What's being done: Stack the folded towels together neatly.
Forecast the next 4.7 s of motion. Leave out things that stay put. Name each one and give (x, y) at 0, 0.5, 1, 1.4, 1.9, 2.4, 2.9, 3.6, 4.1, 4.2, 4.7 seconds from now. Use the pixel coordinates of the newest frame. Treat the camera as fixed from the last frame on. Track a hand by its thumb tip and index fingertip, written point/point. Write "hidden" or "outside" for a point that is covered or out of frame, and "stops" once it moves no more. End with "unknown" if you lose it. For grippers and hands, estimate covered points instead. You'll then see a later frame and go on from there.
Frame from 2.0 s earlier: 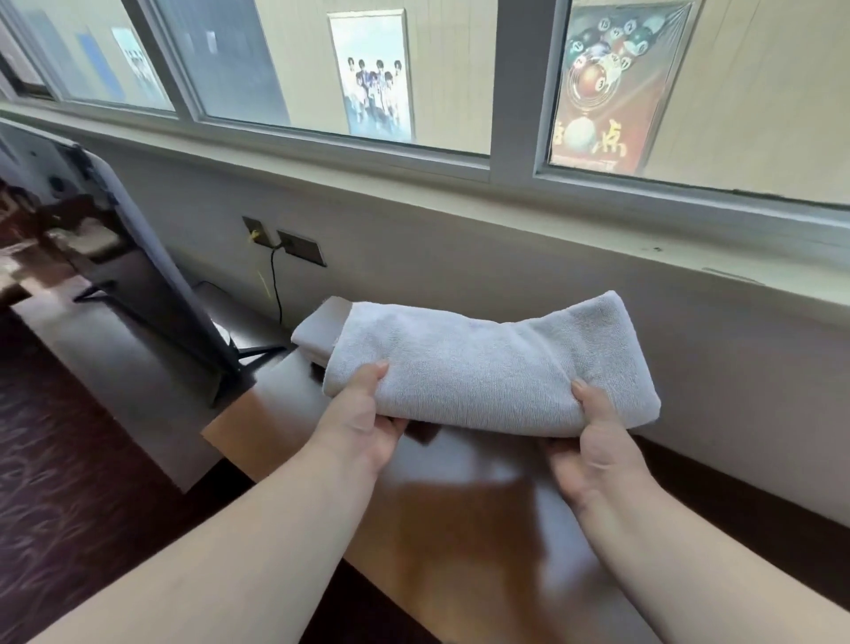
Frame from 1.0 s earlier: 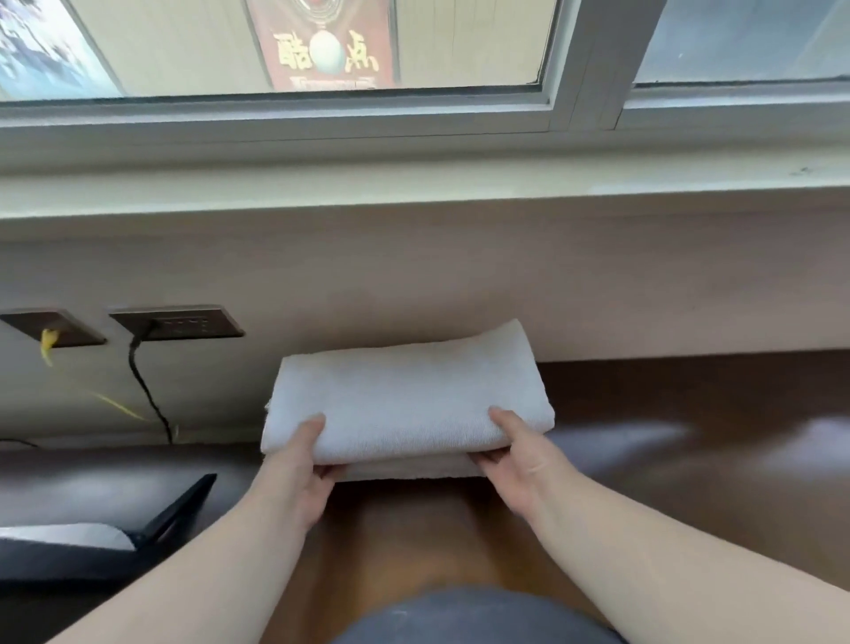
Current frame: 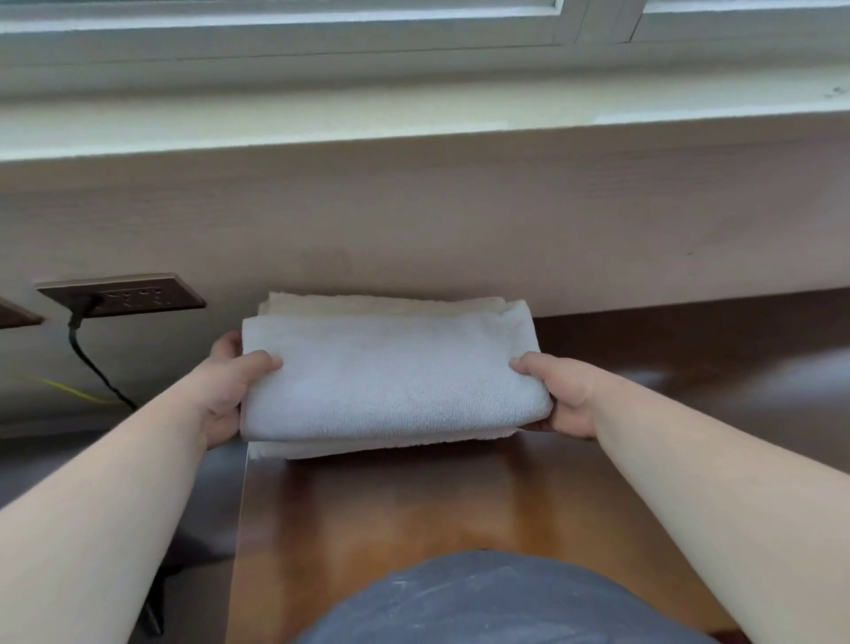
left hand: (278, 354)/(262, 338) (280, 335)/(258, 331) (287, 325)/(262, 328) (284, 338)/(258, 333) (308, 335)/(259, 292) (444, 372)/(424, 324) (494, 419)/(442, 343) outside outside outside outside
right hand: (509, 367)/(503, 369) (507, 326)/(510, 332) (500, 313)/(504, 320) (509, 330)/(518, 347) (518, 331)/(540, 315) (442, 363)/(448, 319) (556, 396)/(571, 332) outside outside outside outside

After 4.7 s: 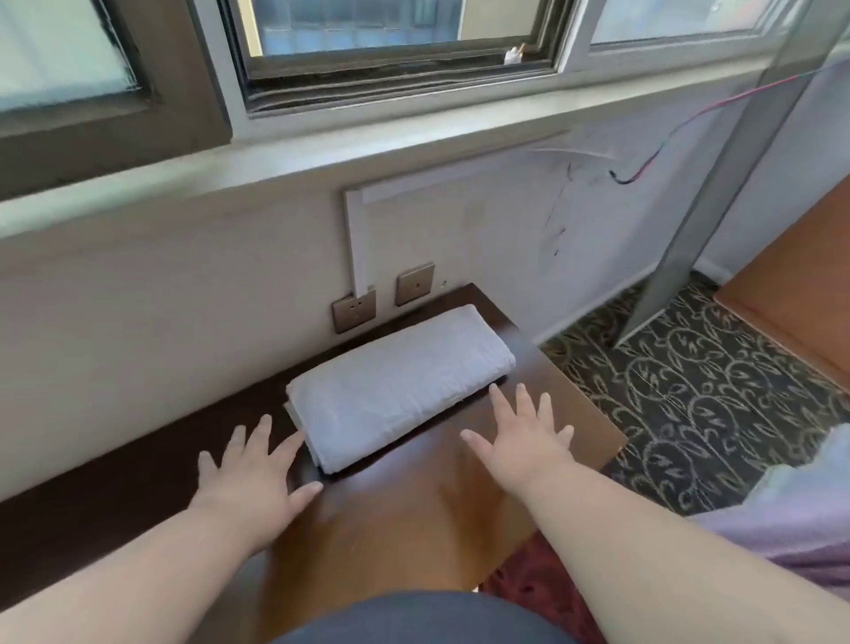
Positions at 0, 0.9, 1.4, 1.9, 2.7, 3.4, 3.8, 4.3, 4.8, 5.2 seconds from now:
white folded towel with embossed lettering: (398, 385) (397, 395) (404, 401) (345, 425) outside hidden hidden hidden hidden hidden
left hand: (318, 480)/(299, 424) (343, 409)/(296, 416) (340, 410)/(315, 433) (247, 477)/(170, 450) unknown
right hand: (465, 427)/(495, 384) (459, 342)/(481, 321) (465, 348)/(476, 353) (409, 359)/(415, 306) outside unknown

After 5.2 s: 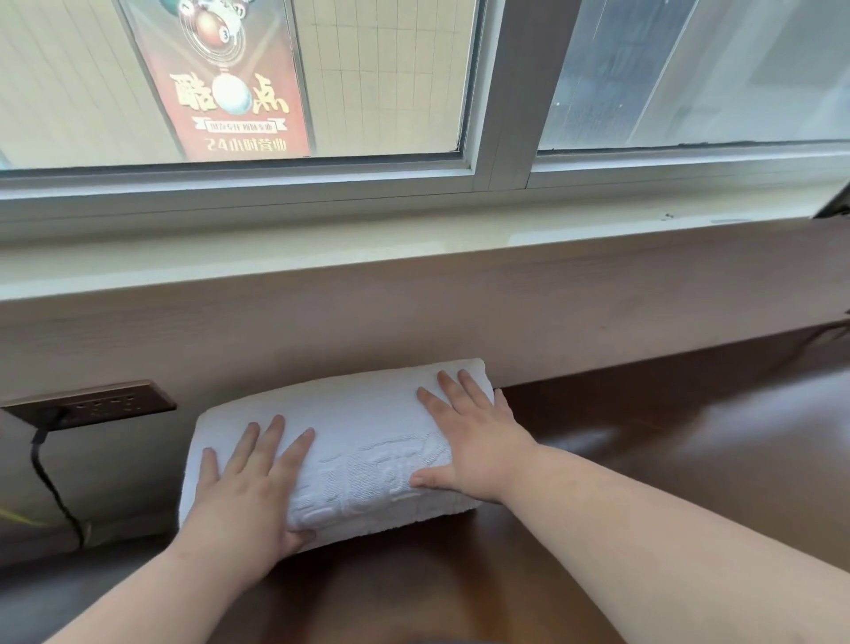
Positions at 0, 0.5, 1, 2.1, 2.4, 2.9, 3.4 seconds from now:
left hand: (322, 527)/(303, 421) (229, 420)/(178, 407) (210, 433)/(195, 440) (354, 434)/(339, 387) (221, 447)/(177, 454) (194, 436)/(186, 458) (340, 468)/(326, 418)
right hand: (410, 476)/(423, 385) (464, 380)/(491, 365) (462, 389)/(479, 393) (394, 426)/(405, 377) (476, 384)/(489, 376) (489, 401)/(475, 405) (460, 435)/(459, 393)

